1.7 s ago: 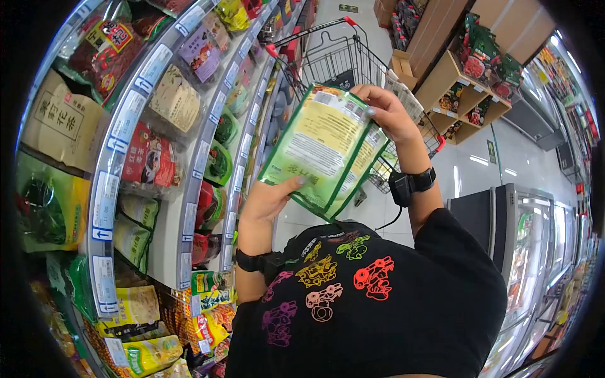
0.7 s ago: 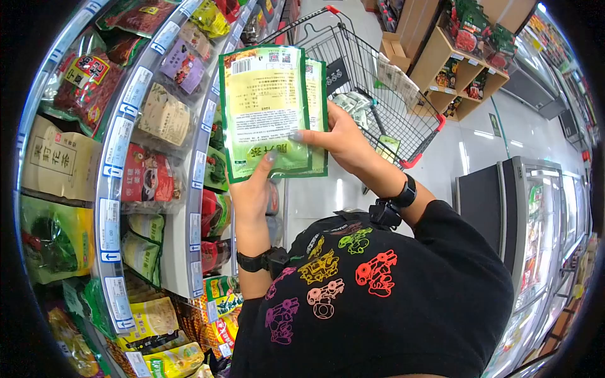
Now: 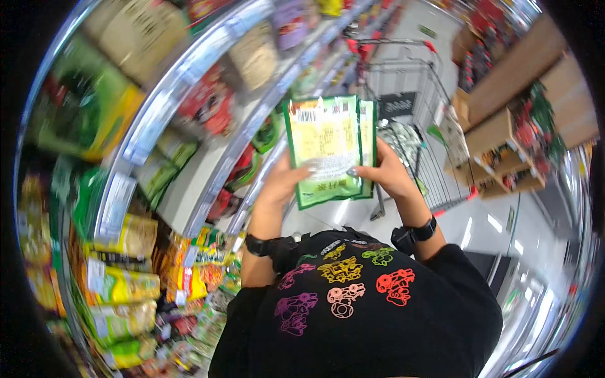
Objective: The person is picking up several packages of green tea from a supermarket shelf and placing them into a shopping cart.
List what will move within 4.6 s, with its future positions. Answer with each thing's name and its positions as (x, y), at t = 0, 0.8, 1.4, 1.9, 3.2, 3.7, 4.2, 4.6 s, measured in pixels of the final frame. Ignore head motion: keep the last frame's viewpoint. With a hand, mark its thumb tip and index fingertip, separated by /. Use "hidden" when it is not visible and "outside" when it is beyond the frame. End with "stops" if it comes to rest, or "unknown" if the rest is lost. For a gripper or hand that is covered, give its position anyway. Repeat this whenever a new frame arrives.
bunch of green tea packets: (331, 151) (174, 265) (171, 258) (188, 219) (163, 262) (165, 266) (163, 262) (161, 248)
green Longjing tea packet: (156, 177) (143, 218) (136, 251) (171, 222) (153, 271) (155, 274) (153, 269) (150, 255)
green Longjing tea packet: hidden hidden hidden hidden (130, 208) (129, 199) (121, 197) (122, 253)
left hand: (313, 169)/(306, 138) (178, 277)/(169, 263) (168, 259)/(169, 246) (186, 240)/(186, 220) (169, 283)/(161, 263) (170, 283)/(165, 267) (164, 274)/(164, 261) (165, 258)/(163, 244)
right hand: (355, 172)/(355, 138) (163, 195)/(155, 176) (174, 257)/(171, 258) (216, 249)/(206, 258) (168, 202)/(155, 186) (162, 209)/(134, 186) (140, 193)/(139, 186) (162, 260)/(163, 264)

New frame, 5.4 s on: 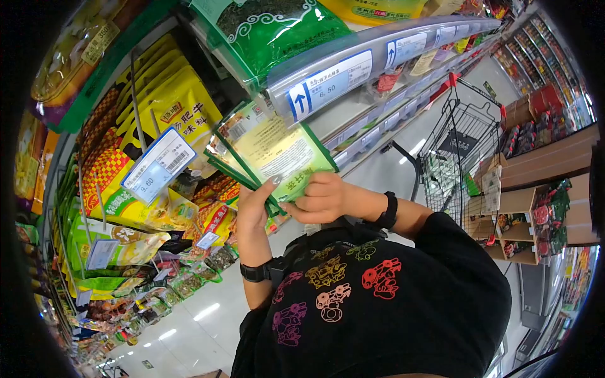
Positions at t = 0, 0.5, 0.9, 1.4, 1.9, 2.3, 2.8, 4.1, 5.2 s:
bunch of green tea packets: (265, 156) (272, 162) (261, 171) (260, 200) (247, 220) (246, 203) (254, 199) (275, 187) (284, 186)
green Longjing tea packet: (274, 151) (286, 158) (262, 173) (258, 215) (250, 231) (249, 213) (247, 209) hidden hidden
green Longjing tea packet: hidden hidden hidden hidden hidden (253, 70) (313, 120) (298, 173) (286, 190)
left hand: (276, 178)/(265, 159) (284, 184)/(270, 158) (274, 195)/(264, 168) (266, 242)/(252, 203) (253, 254)/(238, 220) (242, 238)/(233, 207) (236, 233)/(234, 201) (258, 200)/(260, 186) (258, 204)/(267, 186)
right hand: (298, 202)/(293, 207) (321, 165)/(321, 124) (297, 180)/(277, 134) (279, 39)/(270, 34) (277, 33)/(268, 32) (293, 39)/(280, 40) (335, 86)/(326, 80) (327, 193)/(315, 202) (276, 168)/(244, 137)

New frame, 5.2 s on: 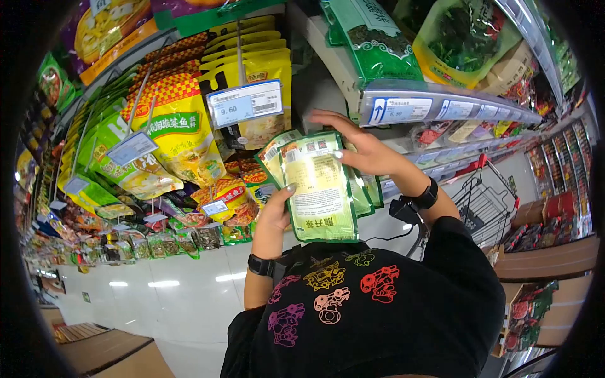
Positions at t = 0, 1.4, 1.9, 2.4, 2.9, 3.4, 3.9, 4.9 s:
bunch of green tea packets: (319, 183) (282, 210) (285, 208) (290, 205) (306, 186) (325, 182) (327, 177) (330, 179)
green Longjing tea packet: (319, 187) (287, 216) (290, 214) (294, 211) (301, 199) (312, 192) (318, 189) (324, 187)
green Longjing tea packet: hidden hidden hidden hidden (350, 93) (409, 150) (425, 155) (430, 169)
left hand: (292, 187)/(303, 178) (264, 209)/(273, 182) (268, 205)/(278, 181) (272, 201)/(284, 178) (273, 191)/(287, 179) (288, 180)/(301, 169) (296, 176)/(307, 167) (301, 174)/(311, 166)
right hand: (335, 155)/(319, 122) (321, 48)/(319, 47) (331, 50)/(329, 48) (338, 54)/(337, 49) (385, 88)/(375, 77) (427, 151)/(424, 141) (440, 161)/(438, 152) (448, 165)/(447, 161)

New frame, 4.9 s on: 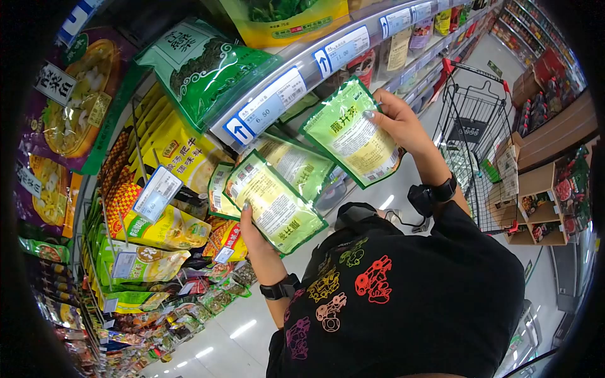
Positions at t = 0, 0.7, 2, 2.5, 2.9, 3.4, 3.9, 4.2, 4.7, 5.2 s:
bunch of green tea packets: (276, 192) (275, 196) (388, 183) (482, 211) (491, 199) (485, 182) (452, 190) (476, 177) (470, 187) (478, 183)
green Longjing tea packet: (274, 202) (275, 205) (382, 202) (472, 216) (484, 203) (481, 186) (450, 199) (474, 186) (469, 196) (476, 190)
green Longjing tea packet: (354, 132) (342, 147) (456, 203) (509, 250) (511, 228) (485, 204) (484, 196) (499, 196) (473, 214) (491, 200)
left hand: (245, 205)/(255, 190) (246, 208)/(256, 194) (388, 188)/(382, 166) (490, 203)/(485, 204) (499, 192)/(494, 195) (492, 177)/(487, 178) (457, 186)/(451, 184) (472, 172)/(468, 165) (475, 188)/(471, 187) (484, 192)/(479, 193)
right hand: (370, 115)/(368, 112) (356, 116)/(350, 113) (450, 184)/(442, 179) (509, 240)/(505, 234) (510, 224)/(507, 221) (486, 204)/(483, 203) (484, 203)/(485, 203) (491, 181)/(491, 178) (472, 216)/(473, 223) (489, 204)/(488, 205)

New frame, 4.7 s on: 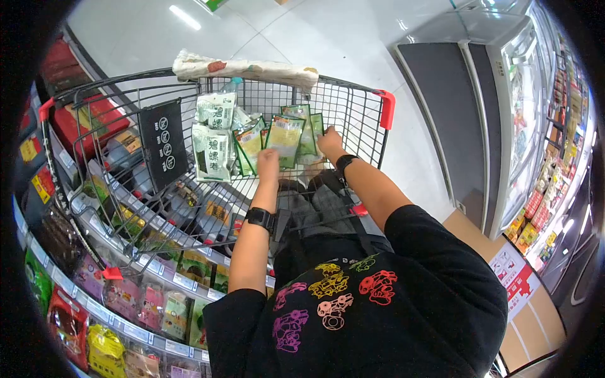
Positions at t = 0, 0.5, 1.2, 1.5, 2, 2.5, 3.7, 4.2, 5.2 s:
bunch of green tea packets: (270, 145) (271, 152) (280, 166) (283, 171) stops
green Longjing tea packet: (284, 141) (281, 148) hidden hidden hidden hidden hidden (303, 184) hidden
green Longjing tea packet: (316, 134) (313, 148) outside outside outside outside (353, 198) (338, 182) hidden
left hand: (277, 151)/(272, 149) (293, 158)/(291, 157) (351, 377)/(349, 373) outside/(320, 377) outside outside (294, 211)/(287, 197) (277, 217)/(261, 206) (328, 362)/(325, 363)
right hand: (318, 136)/(327, 131) (318, 145)/(317, 139) (399, 361)/(386, 365) outside outside outside (385, 173)/(381, 146) (335, 158)/(327, 145) (317, 370)/(314, 375)

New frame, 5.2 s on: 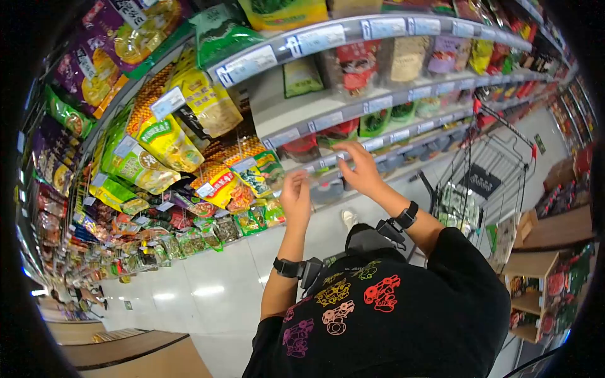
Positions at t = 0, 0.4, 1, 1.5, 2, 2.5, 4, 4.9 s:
green Longjing tea packet: (302, 77) (302, 77) (298, 82) (305, 226) (445, 252) (503, 287) (515, 316) (516, 293)
left hand: (306, 180)/(303, 172) (291, 92)/(279, 87) (270, 82)/(265, 75) (266, 194)/(278, 186) (424, 237)/(433, 222) (503, 277)/(509, 266) (482, 341)/(504, 315) (507, 284)/(509, 282)
right hand: (345, 160)/(339, 147) (321, 104)/(317, 88) (314, 107)/(311, 83) (340, 211)/(326, 196) (450, 287)/(455, 272) (508, 318)/(506, 294) (537, 316)/(545, 298) (526, 308)/(527, 300)

